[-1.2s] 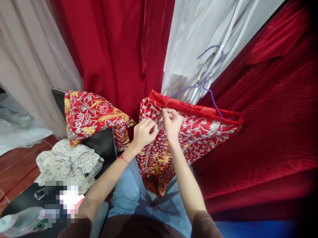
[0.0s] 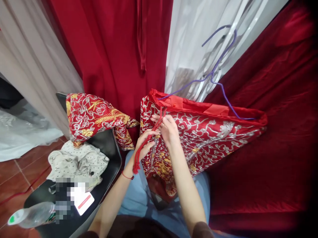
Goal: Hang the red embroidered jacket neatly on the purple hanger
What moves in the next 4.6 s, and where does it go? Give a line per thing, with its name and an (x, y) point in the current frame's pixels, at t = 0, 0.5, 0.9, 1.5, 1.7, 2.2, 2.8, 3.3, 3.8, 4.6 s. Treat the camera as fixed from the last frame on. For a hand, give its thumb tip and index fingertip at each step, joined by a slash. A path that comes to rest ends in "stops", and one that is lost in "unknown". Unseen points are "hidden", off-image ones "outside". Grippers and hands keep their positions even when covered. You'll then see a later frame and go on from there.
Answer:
left hand: (155, 140)/(158, 135) (159, 122)/(159, 118) (162, 116)/(158, 117) (163, 113)/(159, 117) (160, 112)/(157, 115) (160, 116)/(156, 114) (158, 118)/(160, 114) (162, 111)/(158, 104) (153, 99)/(151, 107) (169, 121)/(164, 120)
right hand: (163, 116)/(162, 120) (159, 123)/(160, 124) (169, 147)/(171, 152) (164, 101)/(164, 101) (166, 112)/(166, 119) (159, 118)/(163, 125) (161, 138)/(161, 130) (166, 111)/(168, 120) (175, 123)/(171, 123) (165, 115)/(162, 117)

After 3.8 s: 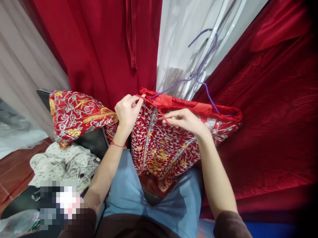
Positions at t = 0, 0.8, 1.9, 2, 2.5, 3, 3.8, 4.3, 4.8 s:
red embroidered jacket: (78, 114) (78, 114) (78, 114) (78, 114) (78, 114) (78, 114) (78, 114) (85, 115) (131, 123)
red embroidered drawstring skirt: (174, 138) (172, 138) (171, 137) (171, 136) (168, 139) (167, 143) (167, 143) (186, 146) (186, 146)
left hand: (142, 97)/(141, 105) (158, 119)/(154, 118) (139, 100)/(139, 101) (137, 103)/(137, 103) (133, 104)/(135, 97) (132, 100)/(135, 95) (135, 104)/(130, 83) (62, 115)/(62, 108) (94, 117)/(79, 86)
right hand: (163, 121)/(160, 121) (154, 113)/(152, 115) (165, 101)/(168, 107) (165, 108)/(168, 109) (168, 113)/(174, 118) (171, 108)/(172, 106) (227, 108)/(227, 104) (106, 122)/(106, 102) (121, 80)/(122, 78)

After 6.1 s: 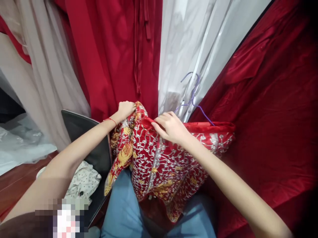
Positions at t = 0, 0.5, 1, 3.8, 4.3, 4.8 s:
red embroidered jacket: (124, 139) (127, 142) (174, 114) (146, 147) (146, 152) (143, 147)
red embroidered drawstring skirt: (174, 162) (177, 171) stops
left hand: (136, 108)/(132, 108) (171, 107)/(164, 109) (165, 117)/(164, 113) unknown
right hand: (155, 122)/(157, 125) (194, 114)/(190, 123) (181, 121)/(185, 124) (190, 126)/(207, 131) unknown

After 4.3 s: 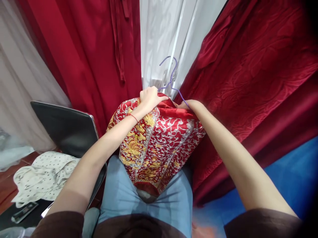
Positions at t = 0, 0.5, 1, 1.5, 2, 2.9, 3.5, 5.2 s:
red embroidered jacket: (134, 136) (131, 131) (139, 119) (142, 122) (155, 140) (153, 124) (154, 129) (156, 124)
left hand: (167, 97)/(156, 96) (168, 92)/(163, 84) (199, 96)/(193, 98) (194, 125)/(197, 101) (187, 108)/(192, 98) (147, 122)/(145, 125) (147, 95)/(143, 104) (172, 165)/(171, 167)

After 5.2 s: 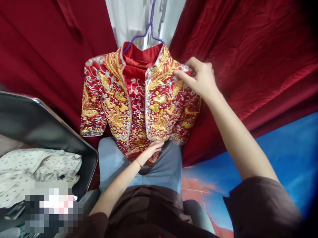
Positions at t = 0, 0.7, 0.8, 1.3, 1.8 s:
left hand: (164, 141)/(163, 142) (160, 143)/(158, 139) (153, 142)/(151, 139) (159, 147)/(159, 144) (151, 140)/(151, 139)
right hand: (174, 72)/(180, 72) (184, 59)/(186, 71) (182, 62)/(185, 72) (203, 95)/(205, 101) (195, 103)/(202, 106)

